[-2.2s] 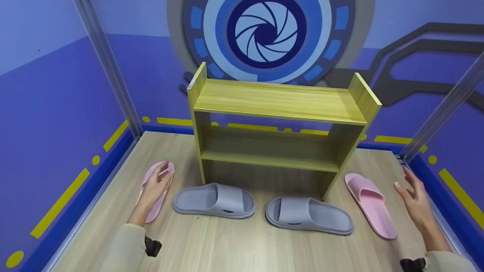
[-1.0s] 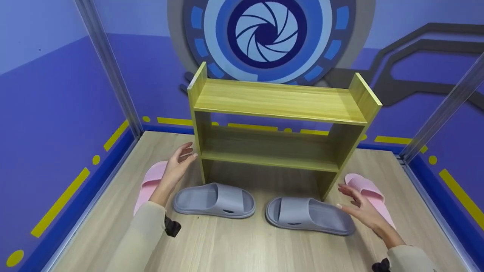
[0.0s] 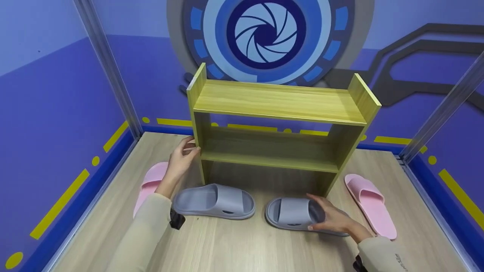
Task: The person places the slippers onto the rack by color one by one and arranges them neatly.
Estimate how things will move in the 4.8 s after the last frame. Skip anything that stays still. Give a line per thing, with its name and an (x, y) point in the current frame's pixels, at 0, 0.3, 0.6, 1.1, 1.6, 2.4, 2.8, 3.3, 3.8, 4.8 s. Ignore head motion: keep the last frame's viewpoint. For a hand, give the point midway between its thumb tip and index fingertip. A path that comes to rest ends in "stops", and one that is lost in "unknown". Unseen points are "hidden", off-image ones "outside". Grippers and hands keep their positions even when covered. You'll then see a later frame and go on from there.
gray slipper: (309, 216) (309, 216) (309, 216) (308, 217) (309, 214) (305, 204) (306, 196) (310, 179) (314, 163) (320, 115)
right hand: (311, 213) (309, 213) (309, 214) (308, 216) (308, 212) (304, 200) (306, 191) (310, 172) (313, 154) (321, 103)

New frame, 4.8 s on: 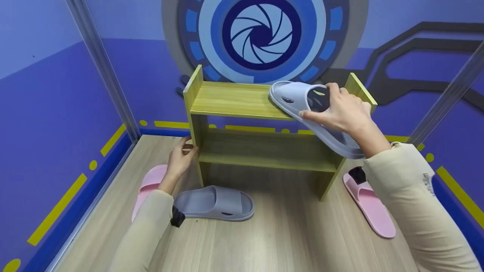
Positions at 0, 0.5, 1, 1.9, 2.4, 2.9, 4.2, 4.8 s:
gray slipper: (316, 115) (311, 112) (304, 108) (297, 103) stops
right hand: (317, 103) (313, 98) (305, 94) (300, 88) (298, 87) (308, 77) (357, 136) (345, 149)

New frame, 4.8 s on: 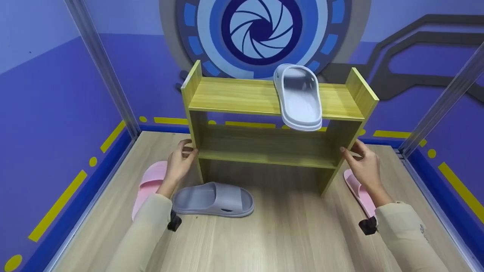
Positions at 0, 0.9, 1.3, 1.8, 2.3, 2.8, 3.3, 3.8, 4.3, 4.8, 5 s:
gray slipper: (213, 199) (213, 199) (214, 200) (216, 204) (216, 204) (217, 205) (222, 203) (230, 194) (237, 181) (227, 162) (222, 152)
left hand: (198, 148) (210, 200) (211, 200) (214, 202) (211, 204) (210, 206) (215, 202) (222, 194) (227, 179) (216, 161) (211, 153)

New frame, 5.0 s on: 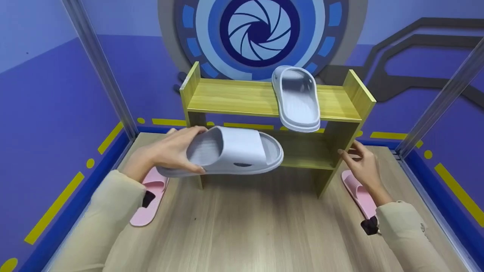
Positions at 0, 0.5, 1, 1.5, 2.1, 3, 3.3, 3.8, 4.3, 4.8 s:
gray slipper: (221, 153) (212, 125) (223, 110) (232, 103) (236, 100) (235, 102) (239, 101) (245, 98) stops
left hand: (210, 154) (201, 126) (213, 113) (227, 106) (231, 102) (215, 121) (228, 119) (241, 115) (245, 112) (238, 108)

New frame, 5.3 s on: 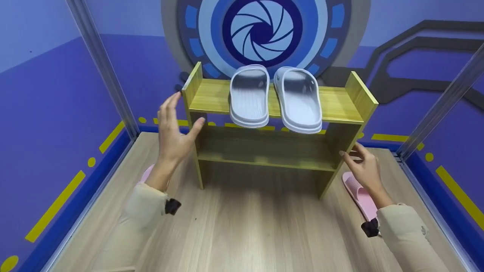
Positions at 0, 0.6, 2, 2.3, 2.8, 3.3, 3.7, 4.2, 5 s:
pink slipper: (147, 176) (147, 176) (150, 193) (151, 193) (152, 192) (153, 192) (153, 192) (155, 193) (155, 198)
left hand: (195, 110) (154, 147) (153, 202) stops

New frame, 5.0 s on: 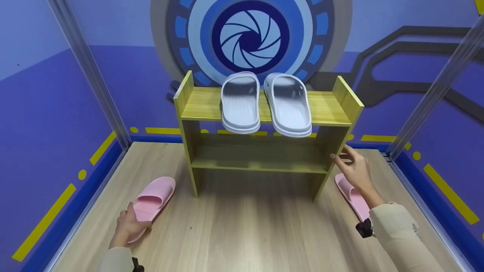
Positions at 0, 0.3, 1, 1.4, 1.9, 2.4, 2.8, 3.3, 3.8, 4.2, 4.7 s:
pink slipper: (149, 207) (150, 212) (164, 217) (177, 214) (192, 210) (207, 201) (216, 189) (219, 171) (221, 165) (222, 160) (217, 164)
left hand: (144, 216) (145, 219) (158, 225) (170, 221) (185, 216) (194, 209) (203, 196) (207, 182) (212, 177) (216, 172) (206, 181)

